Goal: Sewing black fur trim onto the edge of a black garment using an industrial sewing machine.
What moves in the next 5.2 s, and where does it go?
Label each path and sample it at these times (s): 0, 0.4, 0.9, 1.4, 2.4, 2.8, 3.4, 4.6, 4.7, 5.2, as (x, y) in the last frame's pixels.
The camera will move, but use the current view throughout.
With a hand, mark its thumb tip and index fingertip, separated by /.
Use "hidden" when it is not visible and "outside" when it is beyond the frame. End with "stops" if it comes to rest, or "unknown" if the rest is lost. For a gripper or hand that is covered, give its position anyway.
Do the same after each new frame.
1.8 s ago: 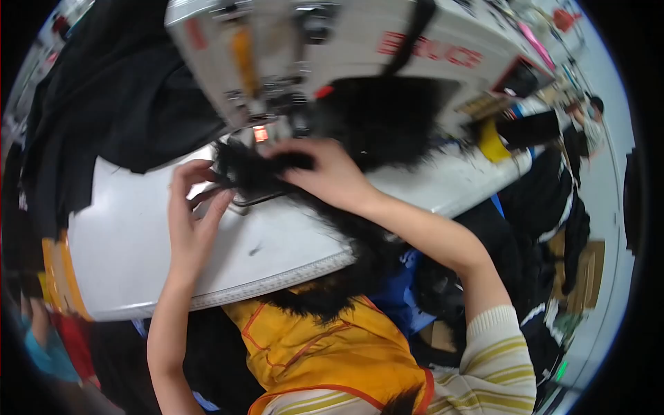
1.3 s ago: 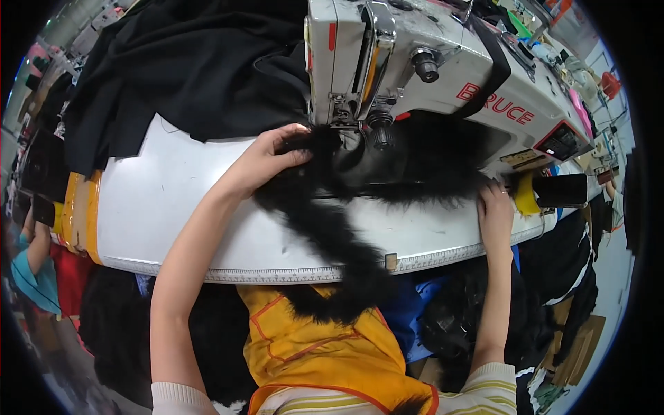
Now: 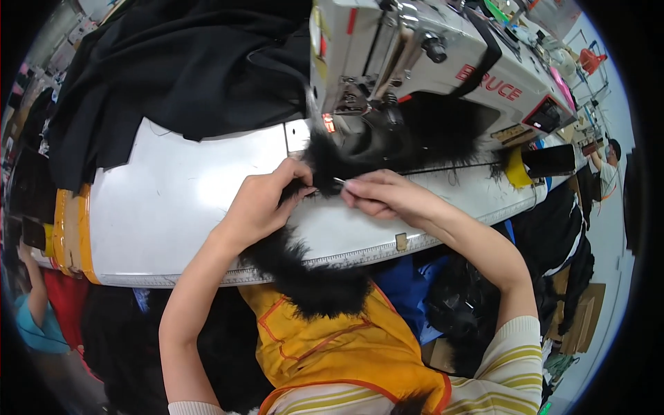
black garment with fur trim: (192, 73) (192, 73) (204, 65) (204, 65) (155, 143) (192, 208) (197, 159) (224, 216) stops
black fur strip: (290, 275) (288, 289) (345, 250) (384, 236) (362, 213) (370, 197) (462, 233) hidden hidden hidden
left hand: (300, 190)/(297, 174) (317, 243)/(332, 228) (303, 176)/(322, 161) (150, 69)/(154, 66) (100, 202)/(105, 174) (182, 183)/(165, 170) (202, 110)/(214, 90) (247, 343)/(242, 330) (246, 343)/(243, 333) (193, 346)/(188, 329)
right hand: (354, 185)/(356, 211) (444, 195)/(448, 167) (379, 188)/(356, 167) (418, 122)/(408, 96) (456, 169)/(440, 147) (441, 162)/(421, 160) (570, 257)/(577, 221) (426, 326)/(420, 323) (432, 332)/(426, 332) (442, 328)/(444, 325)

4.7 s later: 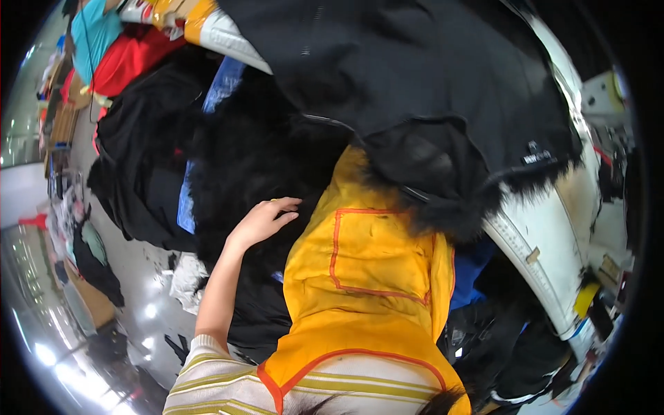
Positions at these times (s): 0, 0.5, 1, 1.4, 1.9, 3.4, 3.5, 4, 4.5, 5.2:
black garment with fur trim: (415, 88) (415, 88) (415, 88) (415, 88) (415, 88) (452, 14) (452, 15) (461, 7) outside outside
long black fur strip: hidden hidden (398, 267) (447, 317) (457, 300) (500, 290) (501, 287) (474, 302) stops
left hand: (293, 215)/(298, 202) (235, 175)/(246, 156) (367, 301)/(393, 286) (478, 250)/(477, 262) (437, 336)/(429, 329) (503, 161)/(544, 150) (502, 157)/(543, 151) (530, 155)/(539, 155) (522, 164)/(547, 159) (528, 156)/(540, 133)
right hand: (413, 342)/(410, 337) (435, 348)/(436, 348) (406, 205)/(377, 203) (466, 341)/(456, 338) (544, 288)/(545, 228) (563, 181)/(561, 164) (566, 182)/(563, 168) (548, 190)/(554, 169) (545, 174)/(548, 153) (545, 163)/(544, 145)

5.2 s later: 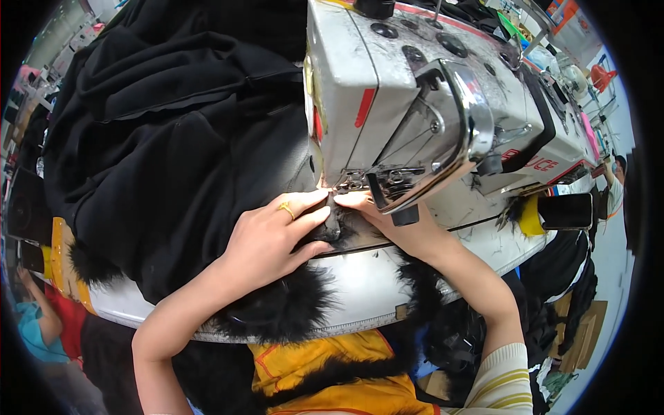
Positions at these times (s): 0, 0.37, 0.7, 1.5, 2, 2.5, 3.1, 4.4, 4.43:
black garment with fur trim: (182, 150) (183, 153) (181, 149) (179, 146) (179, 154) (177, 152) (182, 155) (177, 169) (172, 169)
left hand: (323, 248)/(320, 214) (317, 253)/(325, 218) (311, 236)/(320, 217) (316, 234)/(322, 205) (317, 234)/(325, 204) (319, 233)/(321, 202) (320, 232)/(324, 200) (299, 245)/(316, 232) (297, 244)/(315, 229)
right hand: (359, 215)/(343, 204) (372, 215)/(375, 205) (365, 220)/(349, 205) (370, 209)/(373, 207) (365, 212)/(370, 211) (367, 217)/(361, 211) (371, 210)/(374, 212) (356, 239)/(349, 228) (353, 240)/(347, 227)

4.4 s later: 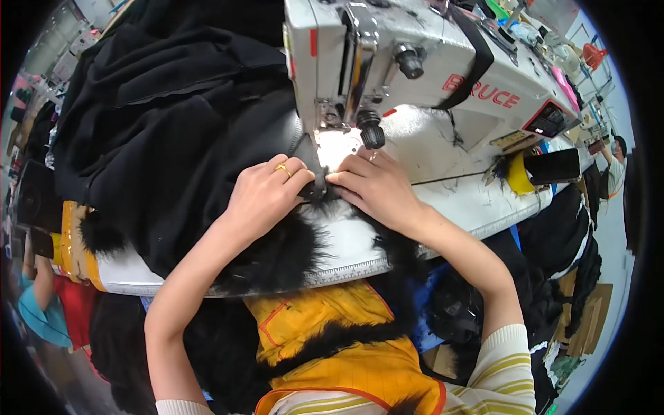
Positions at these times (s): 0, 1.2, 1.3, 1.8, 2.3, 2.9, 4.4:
black garment with fur trim: (182, 135) (180, 155) (184, 149) (187, 122) (186, 118) (185, 114) (195, 143)
left hand: (292, 197)/(306, 179) (290, 194)/(299, 180) (276, 203)/(291, 186) (297, 174)/(312, 166) (288, 174)/(302, 160) (292, 164)/(302, 156) (283, 201)/(291, 186)
right hand: (343, 192)/(337, 179) (336, 187)/(317, 171) (336, 187)/(318, 175) (366, 162)/(368, 158) (369, 166)/(370, 165) (370, 155)/(369, 154) (366, 180)/(336, 165)

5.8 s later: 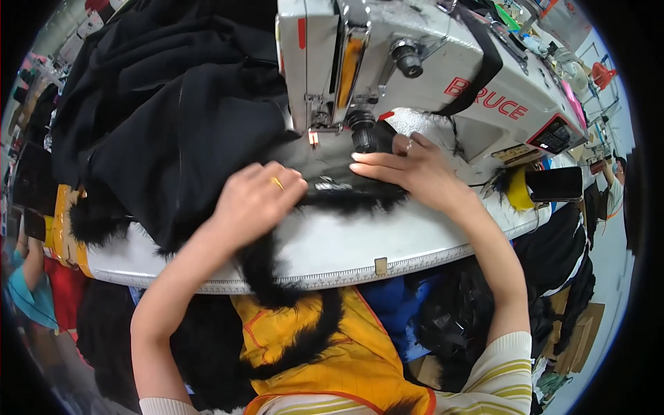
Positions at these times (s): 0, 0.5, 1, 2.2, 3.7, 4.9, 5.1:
black garment with fur trim: (187, 124) (190, 131) (182, 119) (226, 93) (187, 112) (194, 108) (192, 115)
left hand: (291, 189)/(304, 174) (279, 188)/(292, 176) (288, 160)/(300, 152) (265, 147)/(275, 136) (279, 174)/(305, 156) (264, 181)/(293, 170) (266, 193)/(293, 174)
right hand: (391, 175)/(360, 161) (367, 173)/(344, 160) (382, 156)/(360, 138) (361, 145)/(356, 135) (391, 173)/(373, 150) (398, 203)/(375, 161) (350, 183)/(334, 156)

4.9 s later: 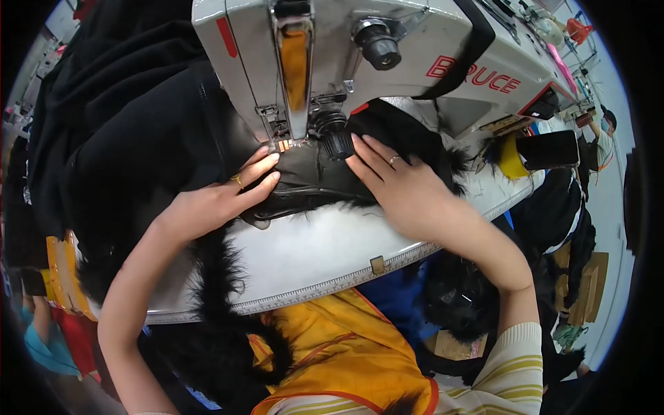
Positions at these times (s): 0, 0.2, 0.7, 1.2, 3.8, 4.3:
black garment with fur trim: (150, 135) (150, 143) (151, 160) (150, 141) (331, 105) (296, 93)
left hand: (239, 196)/(267, 178) (244, 207)/(268, 183) (286, 199)/(298, 174) (269, 179)/(281, 154) (249, 163)/(264, 148) (241, 162)/(257, 142)
right hand: (386, 193)/(354, 153) (330, 182)/(308, 156) (327, 191)/(309, 158) (338, 164)/(335, 132) (552, 326)/(558, 329) (502, 300)/(510, 295)

